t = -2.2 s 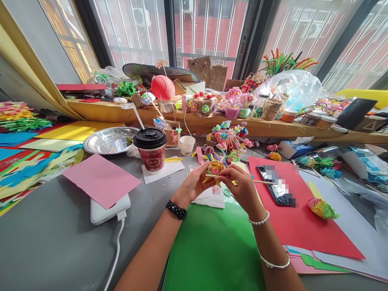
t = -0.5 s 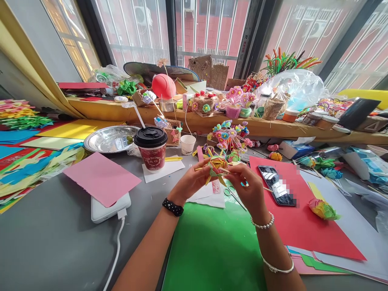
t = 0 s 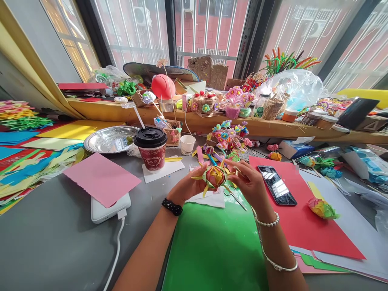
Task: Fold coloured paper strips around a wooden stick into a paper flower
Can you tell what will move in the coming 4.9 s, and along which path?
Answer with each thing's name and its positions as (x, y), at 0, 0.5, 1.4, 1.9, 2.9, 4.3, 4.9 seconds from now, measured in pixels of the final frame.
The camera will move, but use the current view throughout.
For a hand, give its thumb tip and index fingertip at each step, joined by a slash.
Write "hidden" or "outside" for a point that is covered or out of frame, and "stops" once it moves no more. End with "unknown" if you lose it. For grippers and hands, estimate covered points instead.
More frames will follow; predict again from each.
multicoloured paper flower: (214, 176) (220, 162) (217, 173) (212, 179) (212, 186) (218, 179) (219, 179)
thin wooden stick: (233, 172) (234, 172) (236, 171) (234, 178) (238, 188) (245, 186) (245, 187)
left hand: (207, 163)/(217, 169) (202, 158)/(214, 159) (214, 181)/(220, 159) (207, 188)/(212, 167) (209, 192)/(214, 177) (218, 176)/(218, 177) (219, 176)/(219, 177)
right hand: (228, 175)/(226, 161) (232, 171)/(230, 169) (238, 170)/(238, 170) (230, 179)/(230, 178) (220, 189)/(219, 190) (220, 177)/(223, 180) (222, 176)/(223, 181)

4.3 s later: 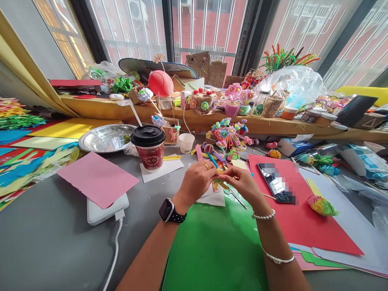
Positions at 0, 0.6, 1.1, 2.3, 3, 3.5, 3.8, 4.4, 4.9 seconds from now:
multicoloured paper flower: (218, 178) (219, 178) (219, 179) (217, 165) (218, 165) (218, 164) (217, 165) (217, 168) (216, 169)
thin wooden stick: (246, 185) (245, 186) (246, 186) (241, 177) stops
left hand: (218, 175)/(218, 176) (219, 175)/(219, 176) (220, 176)/(221, 177) (222, 172)/(217, 161) (221, 172)/(217, 160) (209, 160)/(217, 156) (210, 161)/(217, 156) (208, 160)/(215, 159) (210, 166)/(216, 162)

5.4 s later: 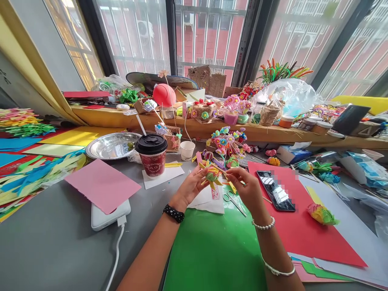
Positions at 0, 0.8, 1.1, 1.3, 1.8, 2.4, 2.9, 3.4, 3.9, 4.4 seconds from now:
thin wooden stick: (235, 179) (243, 188) (243, 190) (243, 188) (248, 188) (240, 187) (240, 188) (242, 187) (244, 187) (239, 187)
left hand: (209, 169)/(211, 164) (205, 165)/(209, 166) (212, 170)/(212, 169) (212, 169)/(211, 164) (215, 171)/(213, 162) (218, 175)/(213, 166) (221, 180)/(216, 167) (221, 181)/(216, 166) (218, 175)/(214, 169) (218, 176)/(213, 170)
right hand: (228, 175)/(225, 174) (222, 179)/(219, 178) (221, 183)/(218, 182) (220, 181)/(218, 181) (223, 178)/(219, 178) stops

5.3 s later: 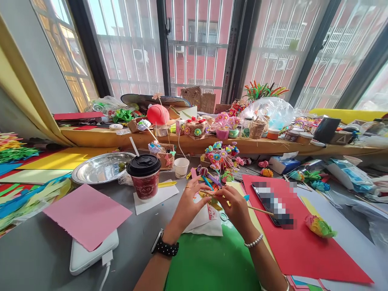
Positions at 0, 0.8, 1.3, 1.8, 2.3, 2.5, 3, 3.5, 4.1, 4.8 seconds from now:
multicoloured paper flower: (210, 196) (209, 201) (211, 203) (211, 204) (211, 202) (210, 201) (209, 194) (209, 190) (210, 197) (210, 196)
thin wooden stick: (238, 203) (238, 206) (239, 213) (238, 213) (238, 210) (236, 207) (234, 205) (235, 201) stops
left hand: (210, 197)/(210, 189) (206, 203)/(208, 204) (208, 202)/(210, 204) (208, 203)/(211, 205) (210, 205)/(211, 194) (211, 205)/(203, 182) (214, 204)/(205, 180) (215, 203)/(209, 184) (210, 199)/(211, 191) (210, 200)/(214, 194)
right hand: (217, 195)/(214, 197) (212, 200)/(212, 201) (212, 201)/(213, 205) (211, 202)/(212, 205) (212, 203)/(214, 205) (213, 202)/(214, 204) (213, 199)/(215, 202) (214, 198)/(215, 200) (220, 198)/(220, 198) (218, 202)/(218, 203)

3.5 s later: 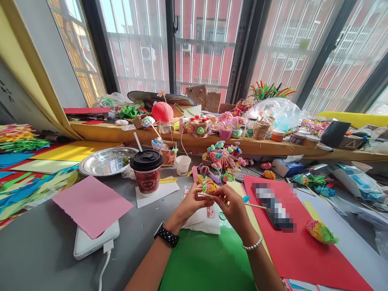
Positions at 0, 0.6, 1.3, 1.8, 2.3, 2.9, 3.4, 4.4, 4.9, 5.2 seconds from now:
multicoloured paper flower: (208, 188) (209, 194) (209, 194) (209, 195) (210, 198) (211, 199) (210, 198) (208, 187) stops
thin wooden stick: (233, 200) (233, 200) (232, 200) (236, 199) (232, 199) (240, 208) (238, 205) (232, 200) (229, 189) (228, 196)
left hand: (213, 201)/(208, 182) (208, 197)/(210, 189) (209, 198)/(213, 192) (207, 190)/(208, 189) (208, 197)/(212, 196) (210, 199)/(214, 201) (209, 199)/(209, 190) (211, 196)/(198, 180) (208, 193)/(197, 178) (210, 198)/(199, 177)
right hand: (212, 196)/(213, 198) (218, 196)/(218, 197) (216, 200)/(216, 201) (218, 193)/(215, 195) (214, 196)/(211, 199) (213, 196)/(213, 200) (213, 196)/(214, 199) (213, 196)/(210, 196) (225, 186)/(223, 184) (215, 192)/(215, 198)

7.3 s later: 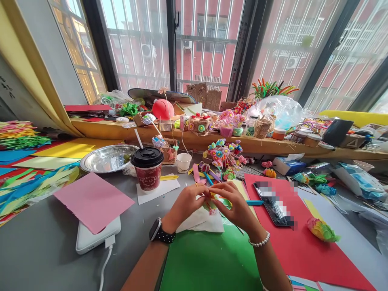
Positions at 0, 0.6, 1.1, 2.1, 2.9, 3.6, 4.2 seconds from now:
multicoloured paper flower: (210, 201) (210, 212) stops
left hand: (208, 198)/(213, 200) (212, 200)/(210, 199) (211, 201)/(208, 200) (211, 203)/(206, 202) (211, 202)/(205, 201) (212, 200)/(206, 202) (210, 205)/(207, 202)
right hand: (214, 200)/(208, 191) (215, 199)/(215, 201) (212, 200)/(212, 202) stops

